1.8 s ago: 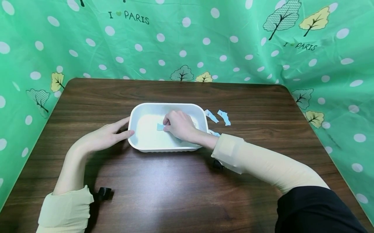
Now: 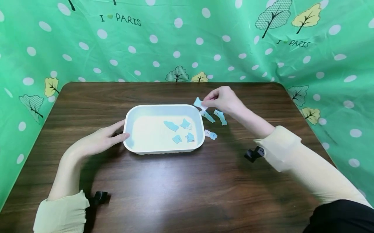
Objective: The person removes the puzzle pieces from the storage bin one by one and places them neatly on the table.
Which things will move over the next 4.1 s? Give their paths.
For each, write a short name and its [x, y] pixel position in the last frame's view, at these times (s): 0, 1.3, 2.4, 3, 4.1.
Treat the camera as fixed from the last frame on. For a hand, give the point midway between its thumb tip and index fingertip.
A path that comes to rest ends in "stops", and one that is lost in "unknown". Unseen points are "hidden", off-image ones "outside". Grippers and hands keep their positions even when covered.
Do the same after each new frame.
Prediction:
small light blue paper strip puzzle piece: [200, 104] [233, 115] stops
right hand: [208, 104] [242, 116] [242, 102] [199, 102] [175, 125]

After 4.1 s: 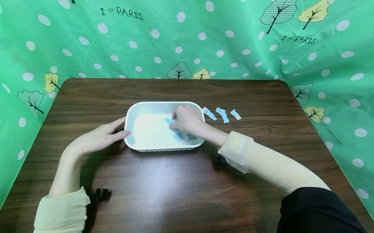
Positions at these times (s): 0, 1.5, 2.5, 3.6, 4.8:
long light blue paper puzzle piece: [171, 123] [171, 124] [171, 123] [228, 100] [251, 114]
right hand: [177, 123] [176, 123] [177, 123] [232, 100] [255, 114]

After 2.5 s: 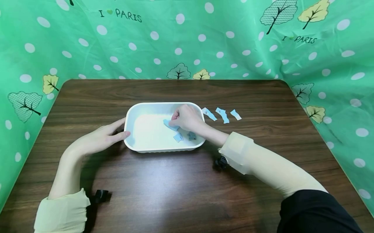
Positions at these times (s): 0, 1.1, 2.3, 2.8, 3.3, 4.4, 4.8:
long light blue paper puzzle piece: [171, 125] [227, 102] [250, 114] stops
right hand: [177, 124] [231, 101] [255, 114] [257, 114] [253, 101] [187, 118] [180, 128]

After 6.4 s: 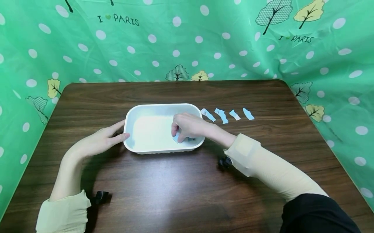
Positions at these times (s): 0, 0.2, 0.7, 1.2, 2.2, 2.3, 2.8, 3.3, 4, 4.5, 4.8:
square light blue paper puzzle piece: [176, 137] [177, 137] [177, 137] [176, 137] [177, 139] [177, 139] [177, 139] [177, 139] [177, 139] [181, 135] [194, 123]
right hand: [182, 140] [182, 140] [183, 141] [183, 141] [182, 142] [182, 142] [182, 141] [182, 140] [183, 140] [187, 131] [199, 121]

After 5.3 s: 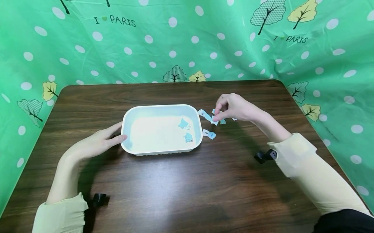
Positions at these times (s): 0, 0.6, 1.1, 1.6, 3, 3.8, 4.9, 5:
square light blue paper puzzle piece: [214, 121] [223, 132] stops
right hand: [221, 119] [229, 131] [229, 131] [222, 115] [189, 139] stops

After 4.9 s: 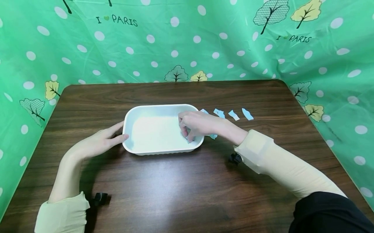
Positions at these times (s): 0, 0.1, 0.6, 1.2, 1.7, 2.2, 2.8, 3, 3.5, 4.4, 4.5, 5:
jagged light blue paper puzzle piece with dark mark: [189, 138] [188, 139] [193, 129] [222, 122] [235, 132] stops
right hand: [194, 141] [193, 140] [198, 127] [227, 120] [241, 130] [242, 134] [243, 133] [242, 131] [229, 115] [189, 121] [189, 122] [190, 124]

